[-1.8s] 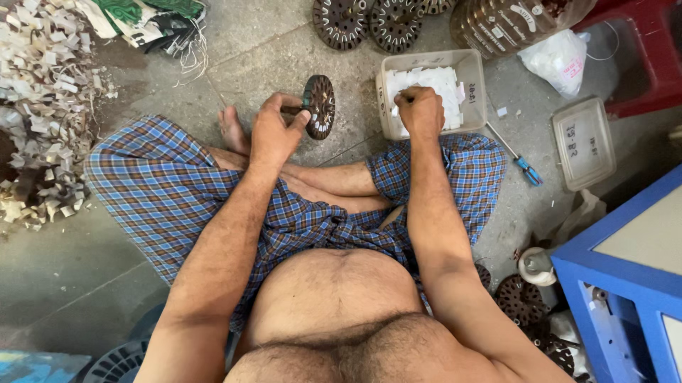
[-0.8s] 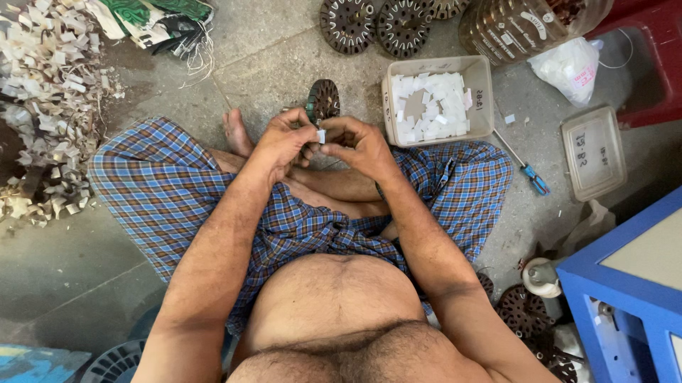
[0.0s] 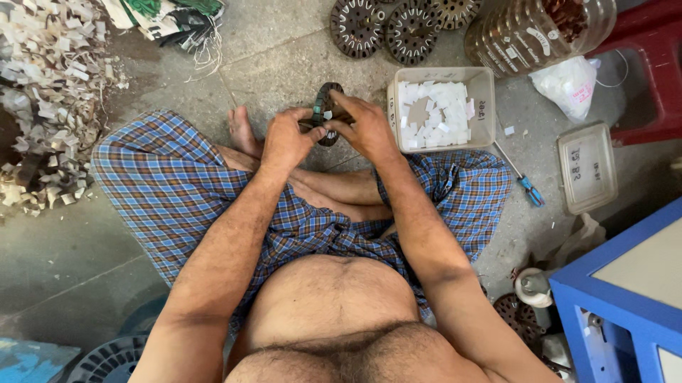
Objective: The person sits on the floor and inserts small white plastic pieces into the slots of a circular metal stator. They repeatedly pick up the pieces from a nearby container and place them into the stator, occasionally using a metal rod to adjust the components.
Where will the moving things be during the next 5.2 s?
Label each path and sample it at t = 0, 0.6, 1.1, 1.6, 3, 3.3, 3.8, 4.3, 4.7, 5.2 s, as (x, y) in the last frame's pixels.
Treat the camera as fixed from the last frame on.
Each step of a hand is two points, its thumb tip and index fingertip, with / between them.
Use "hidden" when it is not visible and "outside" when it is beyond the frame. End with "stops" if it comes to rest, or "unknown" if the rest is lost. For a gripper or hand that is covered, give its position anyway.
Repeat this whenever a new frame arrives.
small white plastic piece: hidden hidden hidden hidden hidden (336, 128) (331, 131) (324, 125) stops
left hand: (324, 132)/(312, 113) (322, 131)/(316, 114) (318, 127)/(310, 112) (321, 129)/(310, 115) (315, 113)/(311, 101) (328, 125)/(333, 121) (326, 136)/(326, 128) (313, 125)/(308, 121) (317, 135)/(306, 120) (317, 135)/(308, 121)
right hand: (329, 124)/(331, 100) (329, 118)/(330, 110) (327, 123)/(324, 108) (330, 130)/(328, 114) (409, 98)/(411, 91) (343, 128)/(343, 117) (333, 131)/(336, 126) (328, 133)/(328, 120) (323, 124)/(322, 114) (322, 122)/(324, 116)

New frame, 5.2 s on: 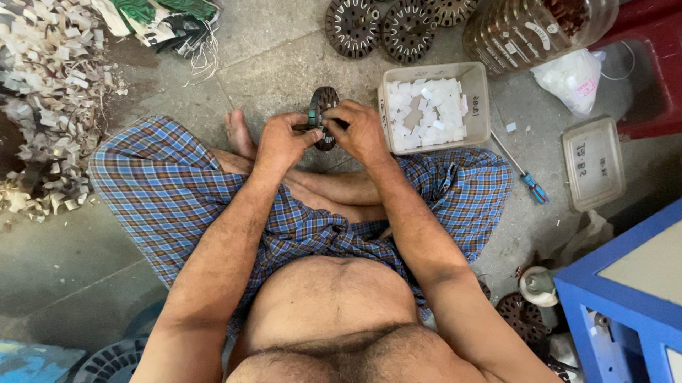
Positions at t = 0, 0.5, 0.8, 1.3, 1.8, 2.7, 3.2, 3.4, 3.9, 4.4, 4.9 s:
small white plastic piece: hidden hidden hidden hidden hidden hidden (329, 116) (326, 118) (325, 138) (326, 109) hidden
left hand: (320, 135)/(310, 120) (317, 133)/(306, 117) (318, 136)/(308, 123) (317, 132)/(308, 122) (316, 120)/(307, 116) (308, 113)/(304, 110) (321, 119)/(324, 115) (320, 122)/(321, 117) (323, 134)/(317, 133) (315, 125)/(301, 109) (315, 130)/(307, 113)
right hand: (324, 122)/(325, 115) (325, 127)/(325, 119) (336, 130)/(326, 120) (394, 113)/(403, 102) (394, 111)/(397, 104) (416, 101)/(423, 86) (341, 128)/(336, 119) (337, 132)/(329, 120) (325, 137)/(326, 130) (327, 117)/(331, 107) (322, 121)/(322, 112)

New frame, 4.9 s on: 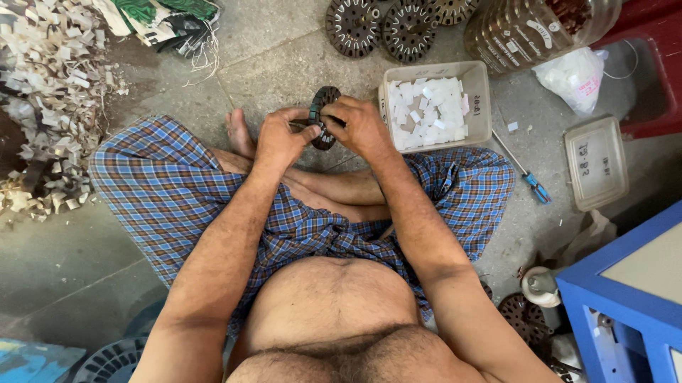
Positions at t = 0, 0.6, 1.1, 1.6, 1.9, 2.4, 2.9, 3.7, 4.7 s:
left hand: (317, 130)/(309, 113) (316, 128)/(310, 112) (318, 123)/(309, 110) (318, 123)/(311, 106) (316, 130)/(308, 111) (315, 121)/(305, 106) (321, 125)/(321, 119) (320, 125)/(315, 123) (316, 143)/(308, 124)
right hand: (324, 121)/(323, 111) (323, 118)/(324, 110) (327, 126)/(324, 111) (405, 97)/(410, 87) (391, 113)/(396, 104) (414, 93)/(417, 81) (336, 132)/(333, 116) (328, 134)/(330, 120) (324, 129)/(323, 121)

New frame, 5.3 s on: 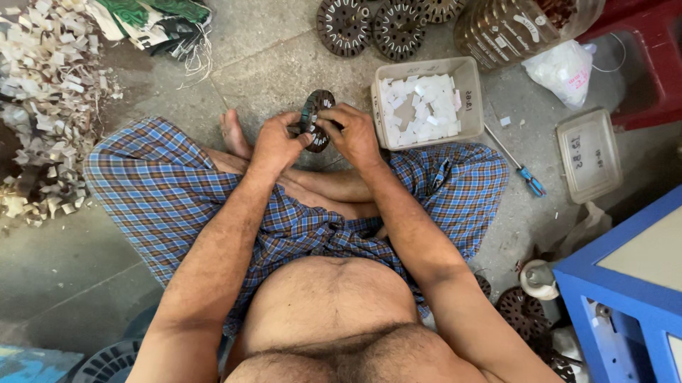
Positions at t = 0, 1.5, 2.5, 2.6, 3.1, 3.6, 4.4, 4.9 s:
small white plastic piece: hidden hidden (323, 122) (323, 128) (318, 141) (319, 120) (316, 122) hidden
left hand: (309, 139)/(302, 117) (309, 126)/(300, 117) (318, 125)/(319, 123) (317, 130)/(319, 124) (317, 137)/(315, 135) (311, 133)/(292, 120) (312, 136)/(301, 120) (311, 136)/(300, 120)
right hand: (320, 123)/(321, 114) (396, 97)/(407, 84) (330, 131)/(324, 122) (329, 130)/(324, 114) (320, 142)/(323, 136) (320, 126)/(322, 116) (317, 130)/(323, 108) (317, 127)/(317, 119)

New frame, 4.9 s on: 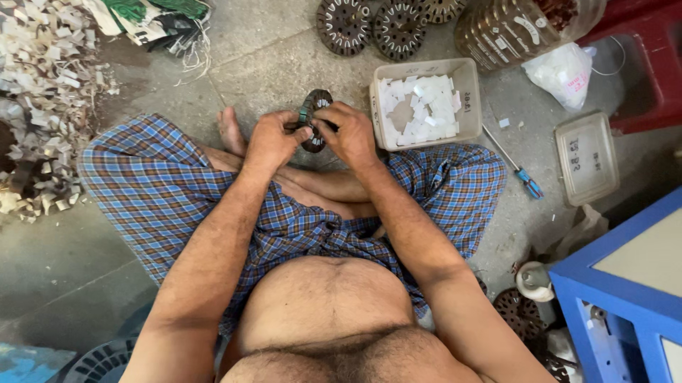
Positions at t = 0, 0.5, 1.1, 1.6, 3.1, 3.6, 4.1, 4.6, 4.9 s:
small white plastic piece: hidden hidden hidden hidden (310, 137) (313, 119) (311, 118) hidden hidden
left hand: (309, 132)/(299, 116) (307, 127)/(298, 114) (312, 119)/(297, 101) (313, 126)/(306, 110) (307, 132)/(302, 131) (306, 132)/(297, 114) (307, 133)/(295, 116) (306, 134)/(297, 118) (305, 132)/(300, 119)
right hand: (316, 123)/(316, 115) (315, 128)/(312, 112) (354, 115)/(353, 104) (385, 114)/(390, 110) (312, 144)/(312, 131) (315, 123)/(318, 114) (312, 128)/(314, 112) (311, 126)/(314, 117) (308, 122)/(312, 115)

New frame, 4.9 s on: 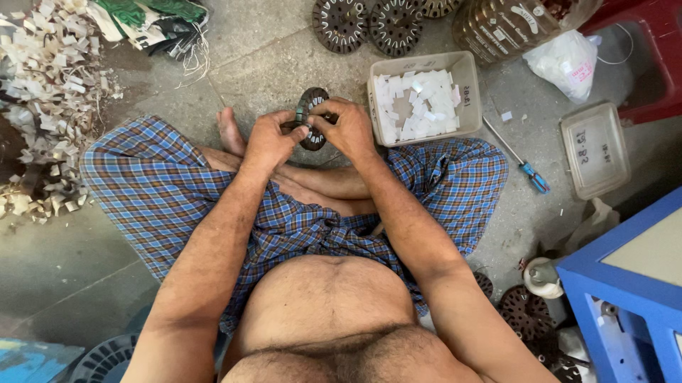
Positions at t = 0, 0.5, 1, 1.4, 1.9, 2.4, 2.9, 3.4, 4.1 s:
round slotted metal stator with shaft: (312, 118) (313, 117) (314, 118) (336, 124) (375, 154) (362, 128) (339, 107) (318, 98) (317, 106)
left hand: (306, 130)/(301, 117) (306, 128)/(301, 115) (304, 130)/(298, 121) (312, 138)/(317, 120) (346, 185)/(338, 155) (296, 97)/(345, 56) (270, 86)/(322, 36) (272, 91)/(301, 37) (284, 114)/(304, 44)
right hand: (309, 119)/(313, 112) (315, 130)/(310, 117) (317, 134)/(313, 119) (370, 114)/(375, 96) (409, 137)/(420, 118) (399, 147)/(412, 126) (385, 136)/(396, 109) (375, 120)/(383, 97) (375, 103)/(381, 76)

